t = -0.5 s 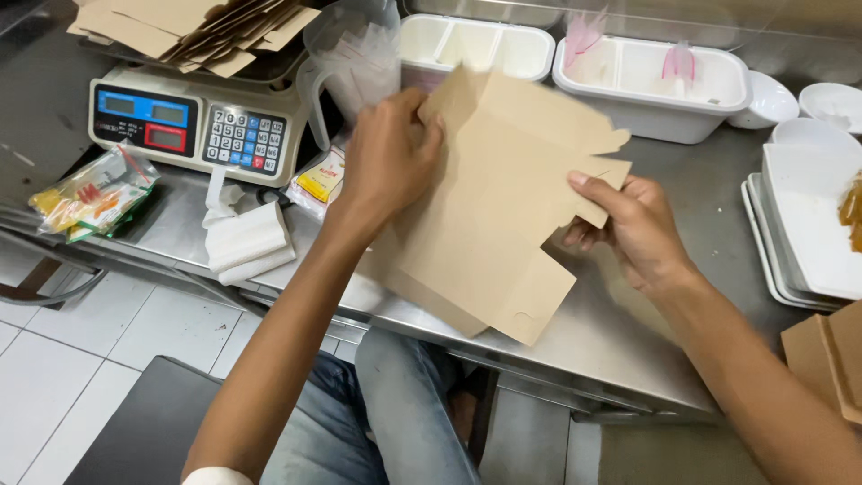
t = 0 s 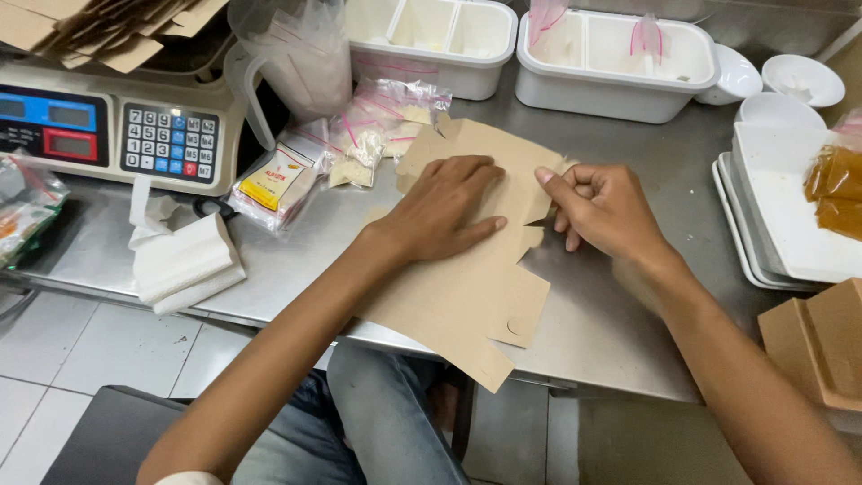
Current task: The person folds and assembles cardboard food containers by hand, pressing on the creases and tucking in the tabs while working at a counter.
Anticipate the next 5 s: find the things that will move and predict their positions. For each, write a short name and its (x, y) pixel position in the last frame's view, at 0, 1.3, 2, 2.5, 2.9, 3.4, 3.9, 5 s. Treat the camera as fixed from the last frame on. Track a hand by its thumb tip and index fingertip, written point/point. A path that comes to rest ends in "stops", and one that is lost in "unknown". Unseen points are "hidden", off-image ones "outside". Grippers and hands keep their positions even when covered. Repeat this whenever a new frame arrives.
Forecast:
left hand: (499, 221)/(503, 173) (507, 201)/(511, 163) (508, 200)/(511, 161) (506, 200)/(511, 162) (508, 200)/(512, 163) (508, 198)/(510, 161) (512, 203)/(512, 159) (504, 199)/(509, 161)
right hand: (542, 175)/(548, 208) (537, 186)/(548, 150) (523, 210)/(543, 146) (541, 181)/(549, 147) (528, 207)/(546, 149) (524, 227)/(542, 150) (539, 193)/(543, 153) (522, 228)/(536, 154)

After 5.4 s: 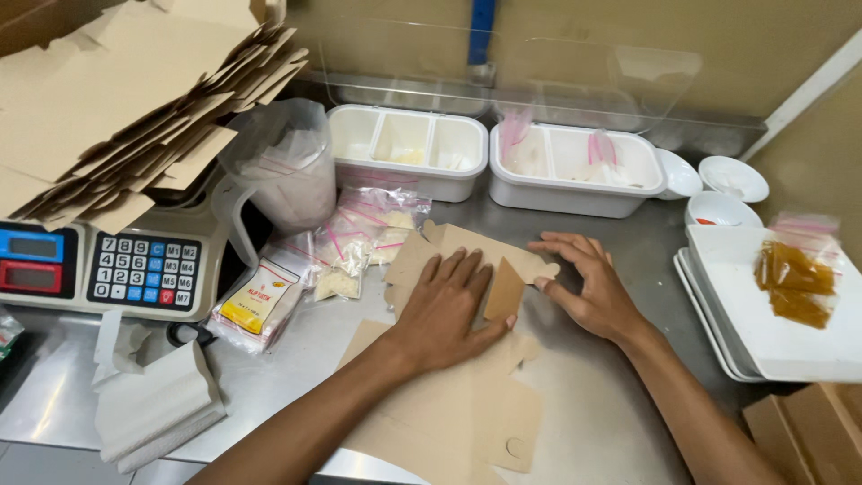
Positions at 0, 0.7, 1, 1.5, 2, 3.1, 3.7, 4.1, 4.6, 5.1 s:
flat die-cut cardboard box blank: (455, 353) (506, 371) (538, 386) (499, 400) (492, 396) (508, 398) (509, 391) (458, 316) (442, 327) (443, 332)
small zip bag of grated cheese: hidden (508, 306) (508, 306) (487, 311) (440, 283) (401, 242) (401, 242) hidden hidden hidden
left hand: (513, 320)/(490, 270) (548, 454)/(587, 421) (576, 452)/(611, 450) (480, 319)/(475, 271) (411, 264)/(406, 251) (431, 429)/(365, 392) (380, 383)/(364, 334) (410, 211)/(432, 189) (484, 290)/(465, 295) (489, 359)/(478, 314)
right hand: (535, 283)/(530, 246) (587, 230)/(574, 233) (573, 241)/(560, 253) (539, 312)/(526, 293) (538, 307)/(527, 297) (539, 304)/(527, 298) (540, 308)/(530, 295) (543, 324)/(526, 284) (504, 337)/(490, 324) (496, 327)/(492, 267)

